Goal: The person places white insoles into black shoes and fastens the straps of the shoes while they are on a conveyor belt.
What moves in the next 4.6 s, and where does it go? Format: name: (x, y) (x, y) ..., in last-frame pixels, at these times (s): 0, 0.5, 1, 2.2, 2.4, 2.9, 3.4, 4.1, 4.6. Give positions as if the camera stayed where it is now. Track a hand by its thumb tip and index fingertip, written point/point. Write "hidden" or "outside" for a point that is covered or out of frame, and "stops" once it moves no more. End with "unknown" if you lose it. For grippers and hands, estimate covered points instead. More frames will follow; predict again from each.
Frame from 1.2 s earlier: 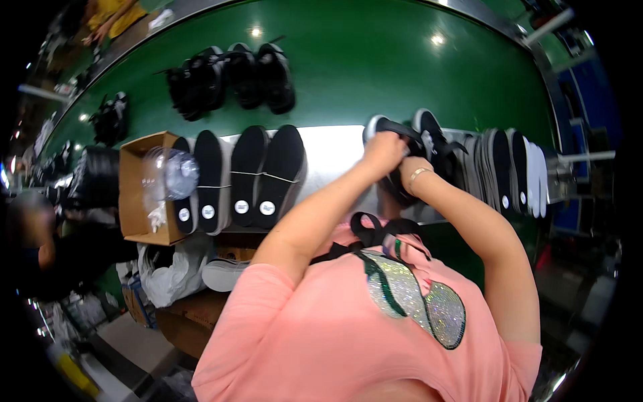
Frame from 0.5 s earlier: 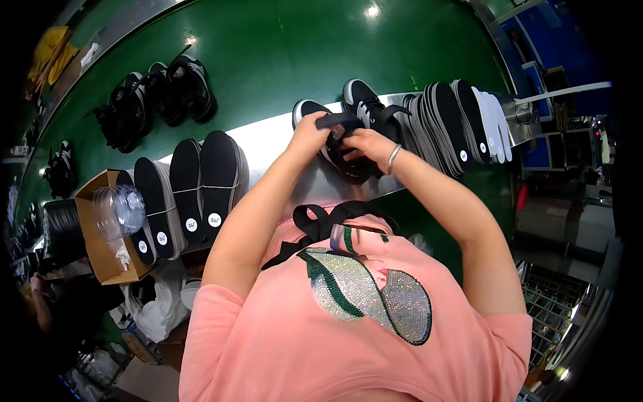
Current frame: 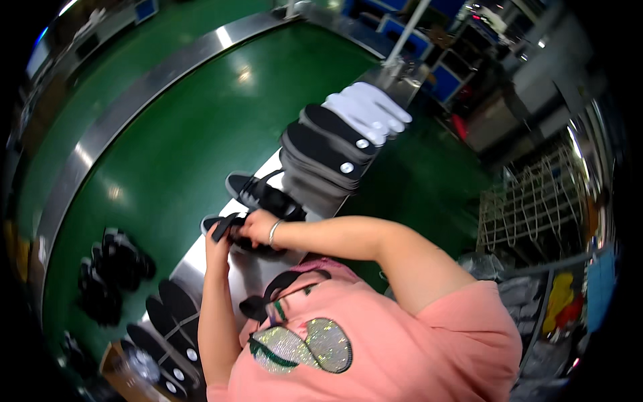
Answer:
black sneaker with grey toe: (239, 233) (239, 237) (227, 247) stops
black sneaker with grey toe: (265, 197) (265, 197) (265, 197) (258, 205) (261, 211) (262, 218) (263, 216) (254, 212) (266, 216)
black insole with grey underside: (318, 151) (318, 151) (318, 151) (337, 186) (334, 217) (277, 216) hidden hidden hidden
left hand: (228, 221)/(233, 222) (227, 223)/(232, 224) (234, 268)/(227, 254) (279, 209)/(257, 180) (270, 206)/(255, 193) (260, 198)/(253, 199) (260, 199)/(254, 201) (251, 204)/(247, 204) (256, 200)/(249, 198)
right hand: (238, 232)/(245, 238) (240, 238)/(243, 242) (245, 272)/(250, 272) (334, 174)/(337, 183) (320, 211)/(326, 219) (286, 234)/(290, 218) (288, 230)/(289, 226) (268, 226)/(265, 222) (301, 240)/(296, 235)

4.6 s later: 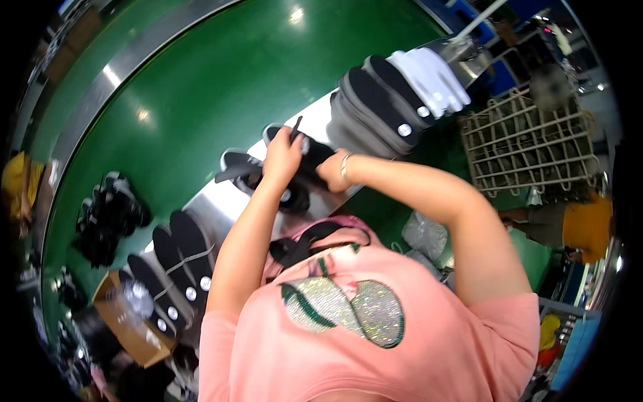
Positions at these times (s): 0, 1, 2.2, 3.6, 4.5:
black sneaker with grey toe: (304, 156) (294, 163) (306, 154) (298, 158) (292, 166)
left hand: (299, 137)/(291, 134) (316, 147)/(294, 122) (213, 233)/(190, 223) (253, 169)/(251, 170) (289, 195)/(273, 168)
right hand: (337, 188)/(331, 182) (339, 151)/(338, 156) (330, 190)/(329, 182) (294, 216)/(288, 208) (307, 213)/(307, 202)

